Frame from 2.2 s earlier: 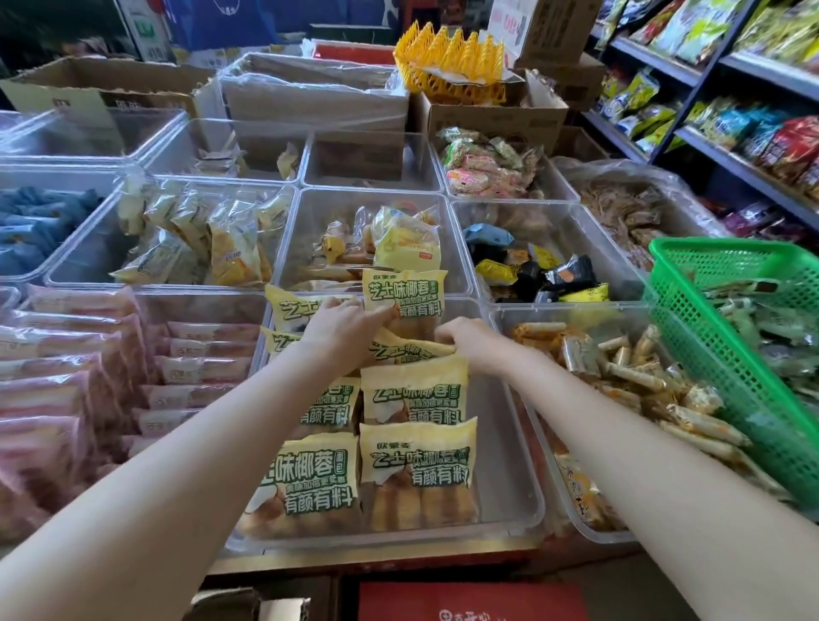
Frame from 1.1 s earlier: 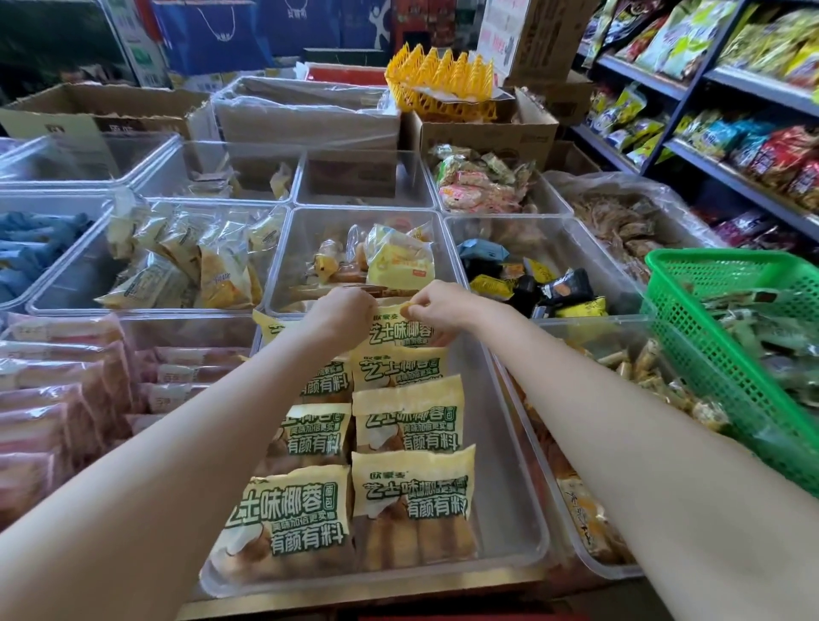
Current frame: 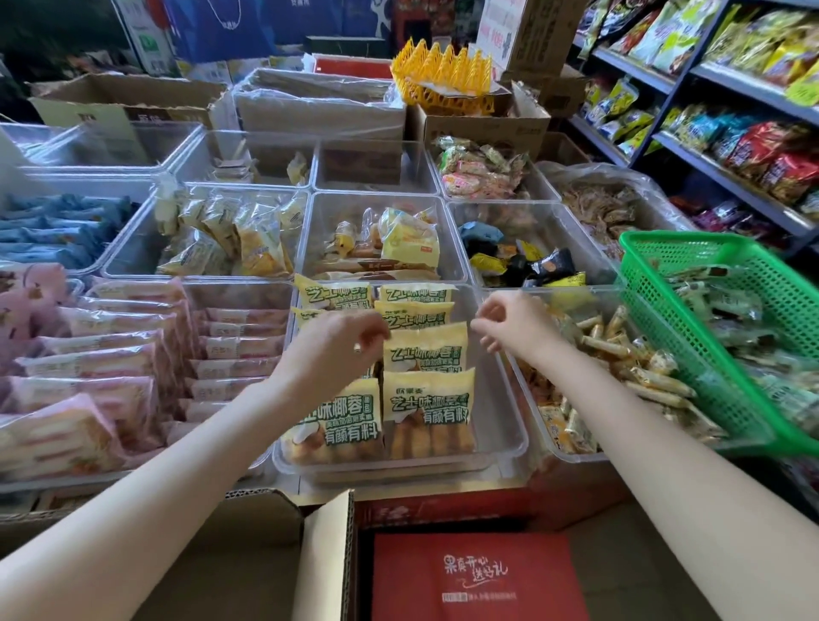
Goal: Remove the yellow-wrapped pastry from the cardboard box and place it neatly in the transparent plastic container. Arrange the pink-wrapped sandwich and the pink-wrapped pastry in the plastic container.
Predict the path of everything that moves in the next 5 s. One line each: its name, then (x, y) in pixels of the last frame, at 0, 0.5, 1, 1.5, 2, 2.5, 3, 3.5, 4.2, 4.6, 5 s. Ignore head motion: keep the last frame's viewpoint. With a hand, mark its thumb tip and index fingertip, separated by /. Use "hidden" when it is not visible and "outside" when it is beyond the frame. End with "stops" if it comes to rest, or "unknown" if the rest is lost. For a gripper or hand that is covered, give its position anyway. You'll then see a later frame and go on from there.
left hand: (380, 333)/(389, 333) (406, 418)/(416, 419) (410, 386)/(417, 389) (379, 337)/(386, 333) (305, 407)/(316, 391) (340, 389)/(339, 368) (312, 393)/(321, 380) (307, 330)/(331, 322) (367, 316)/(347, 333) (264, 262)/(271, 287) (45, 317)/(68, 323)
right hand: (469, 320)/(473, 319) (468, 418)/(451, 403) (447, 388)/(468, 359) (444, 395)/(444, 367) (361, 410)/(363, 391) (453, 380)/(425, 366) (439, 405)/(399, 370) (415, 336)/(391, 307) (394, 353)/(402, 349) (331, 270)/(329, 271) (142, 374)/(141, 376)

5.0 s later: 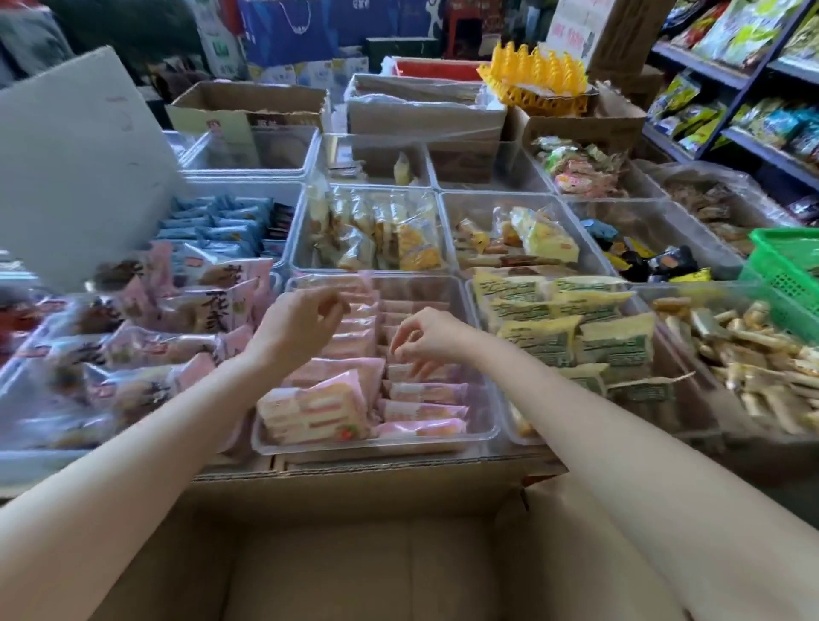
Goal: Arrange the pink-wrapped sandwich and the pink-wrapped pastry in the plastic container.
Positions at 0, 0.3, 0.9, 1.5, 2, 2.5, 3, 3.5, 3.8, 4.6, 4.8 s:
pink-wrapped sandwich: (352, 297) (352, 297) (352, 297) (352, 297) (352, 297) (352, 297) (352, 297) (331, 305) stops
left hand: (338, 303)/(347, 309) (298, 389)/(312, 380) (298, 406)/(313, 359) (297, 395)/(304, 371) (300, 396)/(305, 331) (324, 417)/(314, 324) (322, 388)/(307, 312) (326, 320)/(307, 295) (320, 294)/(318, 262) (322, 334)/(337, 315) (319, 367)/(328, 314)
right hand: (401, 354)/(395, 356) (325, 367)/(339, 365) (347, 385)/(348, 377) (337, 415)/(346, 361) (330, 425)/(342, 337) (323, 414)/(351, 326) (321, 388)/(342, 310) (319, 322)/(351, 300) (340, 290)/(347, 262) (354, 333)/(355, 316) (356, 366)/(344, 313)

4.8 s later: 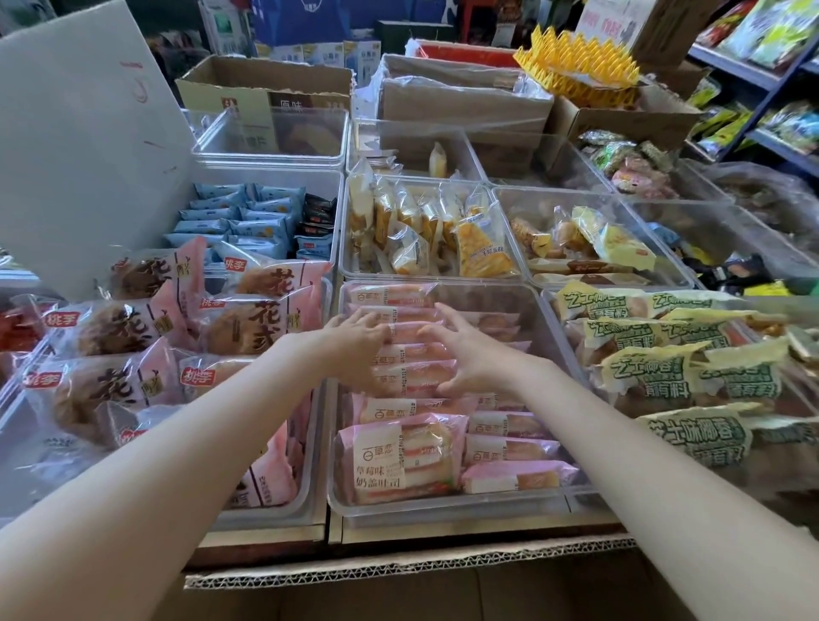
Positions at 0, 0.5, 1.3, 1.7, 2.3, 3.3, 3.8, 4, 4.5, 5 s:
pink-wrapped sandwich: (399, 314) (396, 309) (387, 300) (406, 300) (402, 304) (394, 305) stops
left hand: (389, 396)/(390, 329) (387, 378)/(391, 310) (397, 376)/(417, 310) (389, 325)/(386, 306) (368, 303)/(368, 291) (383, 392)/(389, 372) (374, 386)/(372, 376) (375, 458)/(392, 401) (486, 443)/(494, 420) (491, 421)/(492, 418)
right hand: (433, 395)/(412, 329) (412, 382)/(399, 319) (430, 286)/(429, 291) (453, 293)/(447, 283) (431, 318)/(438, 296) (442, 400)/(449, 384) (442, 372)/(455, 362) (431, 454)/(425, 403) (534, 473)/(521, 453) (525, 466)/(502, 451)

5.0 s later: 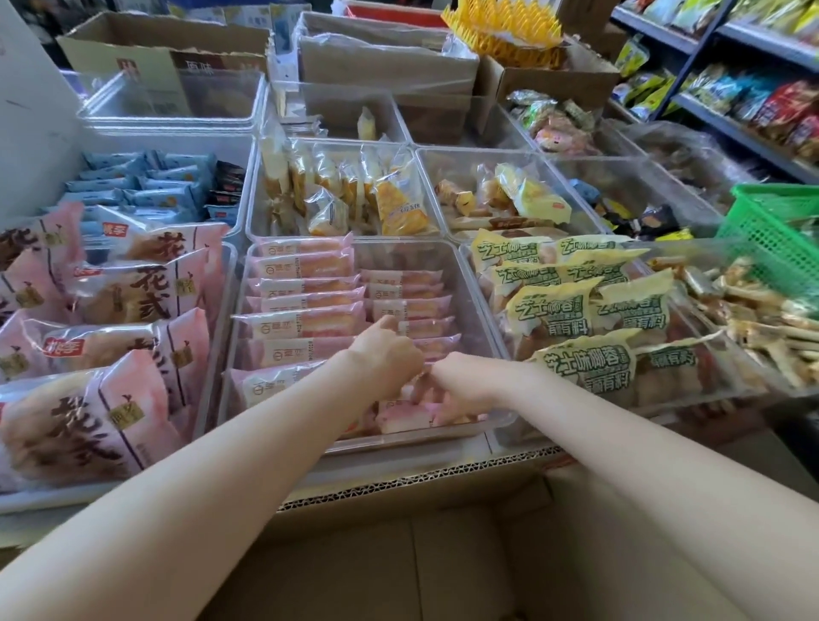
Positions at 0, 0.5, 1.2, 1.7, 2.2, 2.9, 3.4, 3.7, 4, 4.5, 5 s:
pink-wrapped sandwich: (275, 387) (275, 387) (275, 387) (275, 387) (275, 387) (275, 387) (275, 387) (275, 387) (275, 387) (298, 409) (290, 393)
left hand: (402, 373)/(406, 371) (400, 356)/(403, 352) (400, 388)/(413, 376) (397, 371)/(401, 362) (386, 354)/(378, 364) unknown
right hand: (434, 411)/(415, 401) (427, 398)/(416, 400) (461, 373)/(451, 381) (460, 366)/(444, 374) (455, 368)/(442, 369) unknown

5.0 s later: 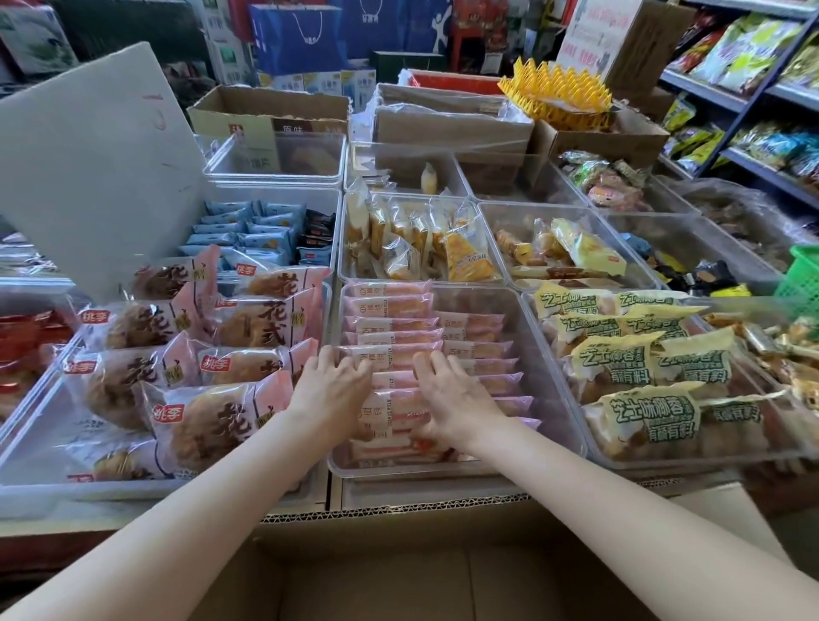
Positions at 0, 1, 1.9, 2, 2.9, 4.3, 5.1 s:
left hand: (374, 428)/(364, 366) (375, 414)/(374, 357) (385, 344)/(367, 311) (381, 345)/(364, 317) (368, 322)/(381, 301) (382, 318)/(382, 297) (356, 310)/(360, 297)
right hand: (413, 425)/(410, 364) (399, 416)/(391, 331) (384, 351)/(410, 307) (387, 352)/(412, 315) (400, 295)/(382, 280) (415, 297)/(402, 292) (414, 307)/(392, 269)

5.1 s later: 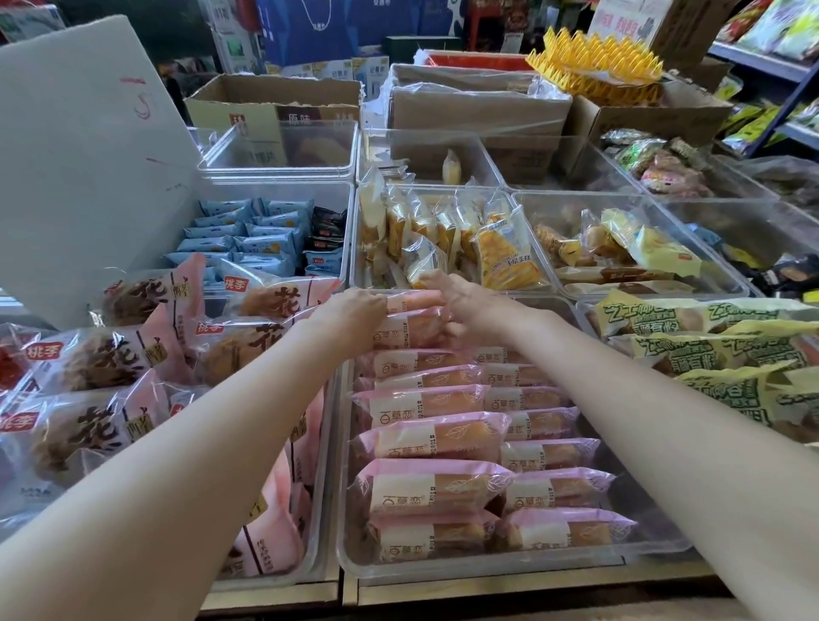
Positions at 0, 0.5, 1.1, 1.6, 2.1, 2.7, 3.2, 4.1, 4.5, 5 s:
pink-wrapped sandwich: (433, 488) (433, 488) (433, 488) (433, 488) (433, 488) (433, 488) (433, 488) (434, 507) (430, 495) (433, 492)
left hand: (373, 329)/(377, 312) (369, 323)/(384, 291) (369, 337)/(368, 333) (386, 368)/(389, 360) (351, 322)/(355, 329) (407, 381)/(399, 283) (408, 384)/(397, 301) (438, 506)/(420, 379) (419, 487)/(393, 362) (436, 466)/(398, 343)
right hand: (444, 325)/(415, 277) (435, 332)/(413, 284) (450, 332)/(454, 328) (467, 368)/(460, 358) (469, 347)/(459, 347) (428, 326)/(425, 271) (428, 329)/(441, 291) (461, 510)/(437, 368) (439, 474)/(434, 352) (449, 483)/(444, 350)

